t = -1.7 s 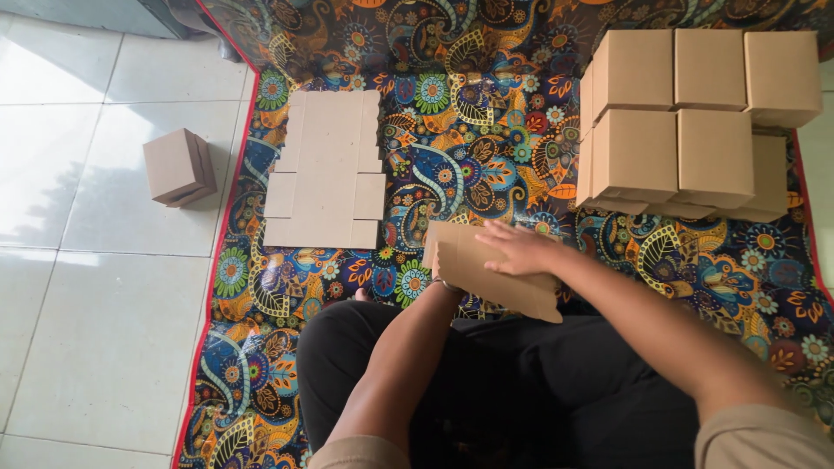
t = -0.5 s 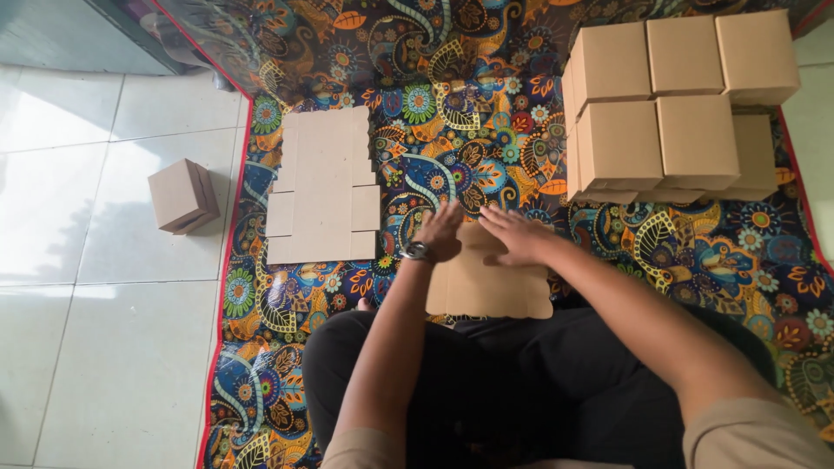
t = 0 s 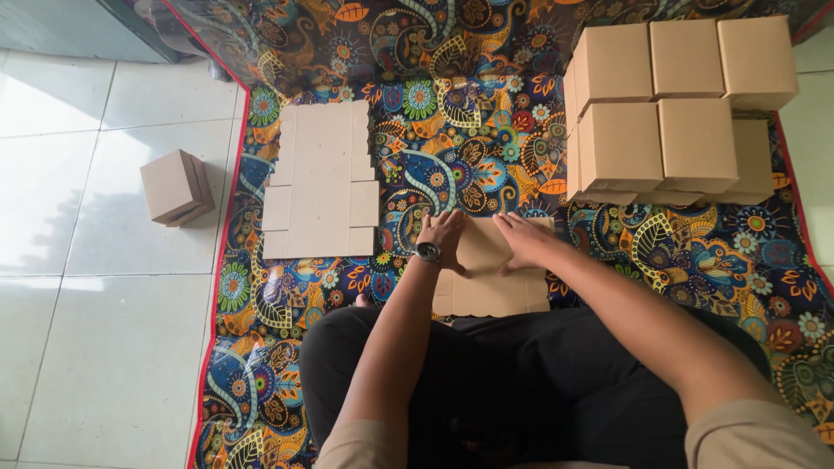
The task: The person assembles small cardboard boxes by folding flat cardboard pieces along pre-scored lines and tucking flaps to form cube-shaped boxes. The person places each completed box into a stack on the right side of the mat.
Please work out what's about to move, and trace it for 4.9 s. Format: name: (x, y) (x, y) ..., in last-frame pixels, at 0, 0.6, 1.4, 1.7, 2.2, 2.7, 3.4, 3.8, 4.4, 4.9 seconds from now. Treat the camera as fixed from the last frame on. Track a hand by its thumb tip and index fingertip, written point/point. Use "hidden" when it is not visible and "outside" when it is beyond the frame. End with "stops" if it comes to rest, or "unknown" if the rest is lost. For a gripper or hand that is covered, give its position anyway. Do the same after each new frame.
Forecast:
brown cardboard box blank: (490, 267) (497, 265) (496, 265) (495, 273) (496, 266) (494, 263) (492, 236) (485, 236) (479, 216) (475, 213)
left hand: (462, 266)/(470, 220) (477, 242)/(465, 239) (482, 276)/(477, 208) (468, 281)/(484, 226) (479, 253)/(476, 232) (478, 234)/(482, 194) (463, 251)/(453, 218) (448, 223)/(427, 218) (460, 228)/(431, 200) (500, 289)/(475, 228)
right hand: (496, 278)/(491, 215) (513, 239)/(506, 238) (491, 251)/(493, 203) (501, 310)/(482, 232) (507, 248)/(490, 227) (497, 235)/(500, 214) (531, 226)/(537, 211) (523, 217)/(534, 205) (518, 220)/(544, 207) (532, 239)/(544, 225)

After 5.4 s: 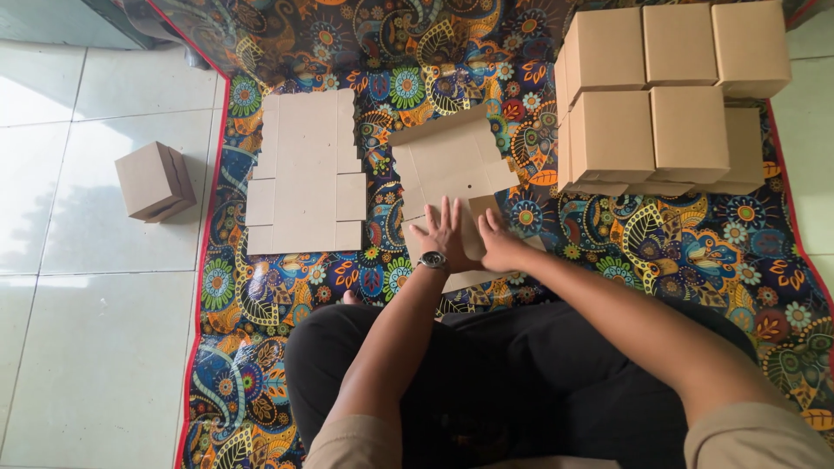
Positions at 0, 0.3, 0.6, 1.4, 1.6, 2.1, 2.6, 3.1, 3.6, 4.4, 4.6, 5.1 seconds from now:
brown cardboard box blank: (459, 195) (458, 193) (458, 195) (451, 195) (449, 185) (470, 171) (470, 170) (481, 167) (477, 171) (468, 205) stops
left hand: (483, 270)/(459, 202) (485, 271)/(472, 215) (486, 271)/(472, 214) (448, 272)/(415, 260) (458, 273)/(421, 263) (462, 251)/(455, 239) (443, 218)/(411, 216) (454, 222)/(445, 186) (476, 202)/(456, 227) (426, 206)/(418, 196) (447, 201)/(444, 192) (464, 198)/(454, 209)
right hand: (488, 260)/(482, 219) (511, 226)/(492, 213) (529, 250)/(539, 243) (486, 253)/(500, 255) (488, 251)/(503, 244) (488, 284)/(492, 260) (490, 284)/(490, 260) (487, 288)/(490, 263) (484, 289)/(495, 275) (512, 191)/(522, 184) (488, 189)/(502, 184) (461, 213)/(479, 203)

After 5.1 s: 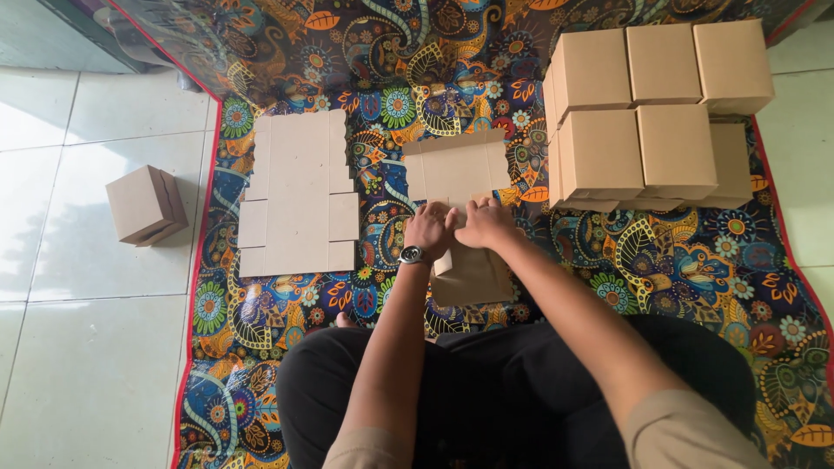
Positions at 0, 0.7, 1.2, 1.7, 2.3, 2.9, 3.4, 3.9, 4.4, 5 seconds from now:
brown cardboard box blank: (461, 211) (469, 244) (469, 249) (468, 251) (464, 254) (459, 252) (460, 253) (459, 254) (457, 255) (458, 235)
left hand: (457, 210)/(448, 221) (433, 222)/(402, 219) (424, 221)/(401, 211) (429, 213)/(414, 195) (426, 215)/(381, 198) (415, 223)/(407, 203) (429, 212)/(431, 206) (424, 224)/(426, 214) (406, 203)/(396, 198) (397, 189)/(402, 185)
right hand: (455, 225)/(472, 214) (488, 214)/(508, 201) (497, 208)/(509, 188) (498, 211)/(499, 182) (457, 231)/(470, 194) (462, 236)/(465, 199) (455, 237)/(463, 200) (450, 219)/(461, 200) (472, 200)/(472, 189) (478, 159)/(487, 156)

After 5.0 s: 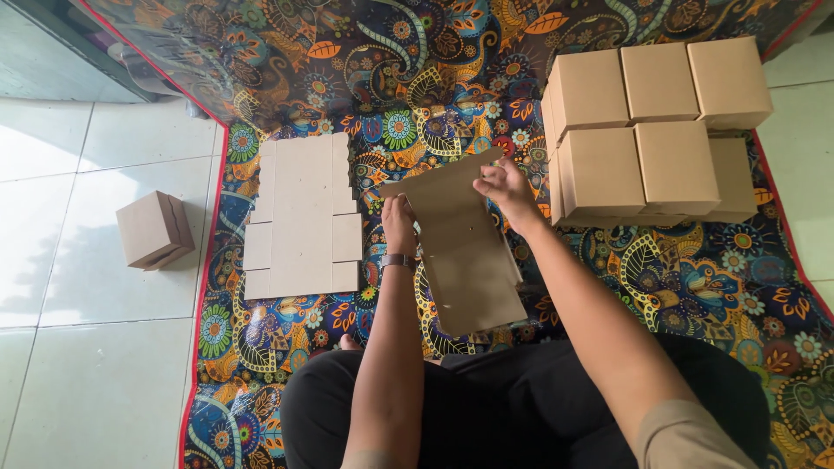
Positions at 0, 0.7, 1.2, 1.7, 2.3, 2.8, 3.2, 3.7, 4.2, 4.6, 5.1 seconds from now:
brown cardboard box blank: (460, 245) (476, 243) (477, 249) (473, 237) (455, 219) (457, 196) (477, 182) (478, 193) stops
left hand: (400, 202)/(404, 198) (421, 178)/(430, 174) (428, 182)/(429, 191) (418, 180)/(403, 176) (423, 253)/(411, 251) (418, 219)/(420, 230) (439, 229)/(436, 230) (442, 255)/(435, 250) (445, 256)/(439, 254) (445, 240)/(448, 245) (443, 241)/(446, 243)
right hand: (477, 170)/(486, 167) (502, 157)/(491, 168) (485, 165)/(487, 168) (511, 143)/(516, 143) (450, 270)/(448, 253) (436, 266)/(444, 264) (451, 237)/(455, 237) (460, 241)/(460, 242) stops

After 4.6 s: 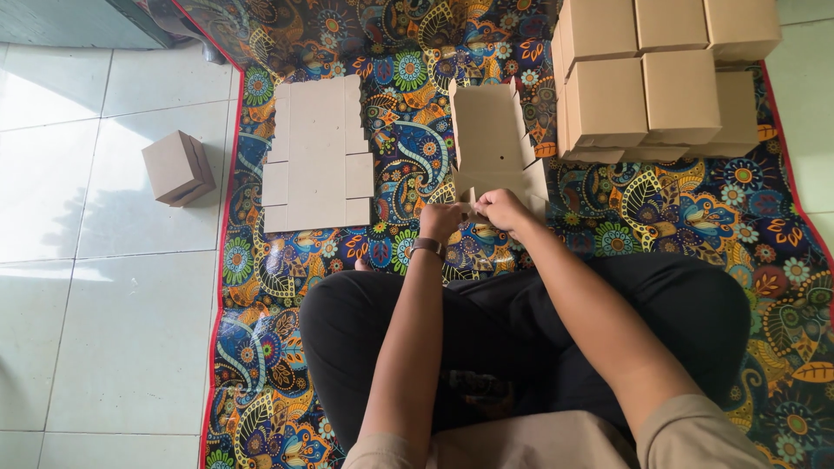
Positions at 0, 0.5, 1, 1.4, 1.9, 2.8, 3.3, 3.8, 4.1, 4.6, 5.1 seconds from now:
brown cardboard box blank: (495, 156) (494, 157) (491, 158) (492, 159) (492, 159) (492, 159) (488, 157) (496, 162) (493, 164) (503, 172) (509, 176)
left hand: (457, 206)/(459, 212) (455, 207)/(458, 209) (456, 208)/(458, 210) (463, 211)/(465, 215) (464, 210)/(467, 217) (468, 204)/(468, 214) (482, 199)/(463, 192) (474, 199)/(466, 197) (472, 199)/(463, 205) (469, 207)/(468, 215) (470, 210)/(474, 215)
right hand: (476, 206)/(476, 210) (472, 208)/(472, 210) (471, 209)/(471, 210) (474, 211)/(472, 213) (471, 211)/(473, 214) (477, 209)/(472, 201) (482, 214)/(461, 208) (483, 217)/(461, 209) (478, 218)/(459, 212) (479, 226)/(462, 225) (472, 222)/(465, 222)

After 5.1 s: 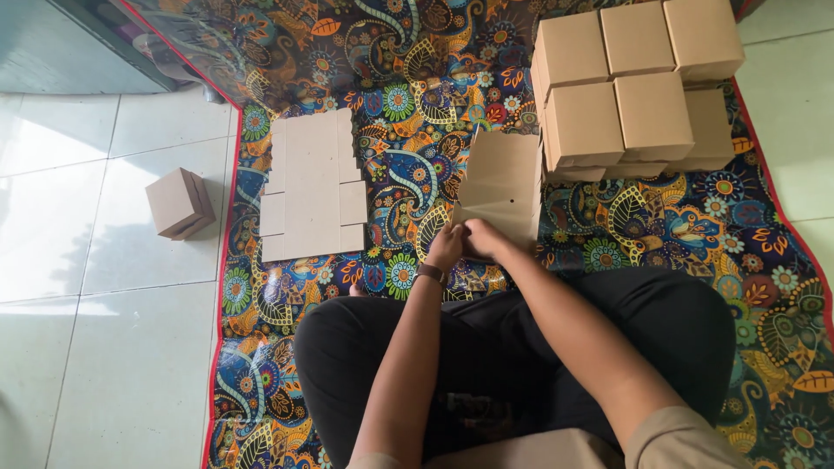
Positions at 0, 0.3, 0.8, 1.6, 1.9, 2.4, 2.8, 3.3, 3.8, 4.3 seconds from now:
brown cardboard box blank: (498, 194) (471, 192) (460, 189) (451, 195) (440, 189) (429, 180) stops
left hand: (462, 227)/(467, 233) (435, 237)/(433, 233) (436, 236)/(433, 233) (498, 247)/(484, 250) (467, 229)/(462, 234) (463, 226)/(459, 225) (465, 227)/(461, 227) (462, 225)/(460, 227) (465, 228)/(463, 231) (465, 233)/(465, 228)
right hand: (464, 239)/(458, 239) (466, 210)/(468, 209) (490, 216)/(508, 206) (500, 220)/(500, 222) (485, 212)/(500, 210) (477, 217)/(493, 214) (471, 226)/(480, 225) stops

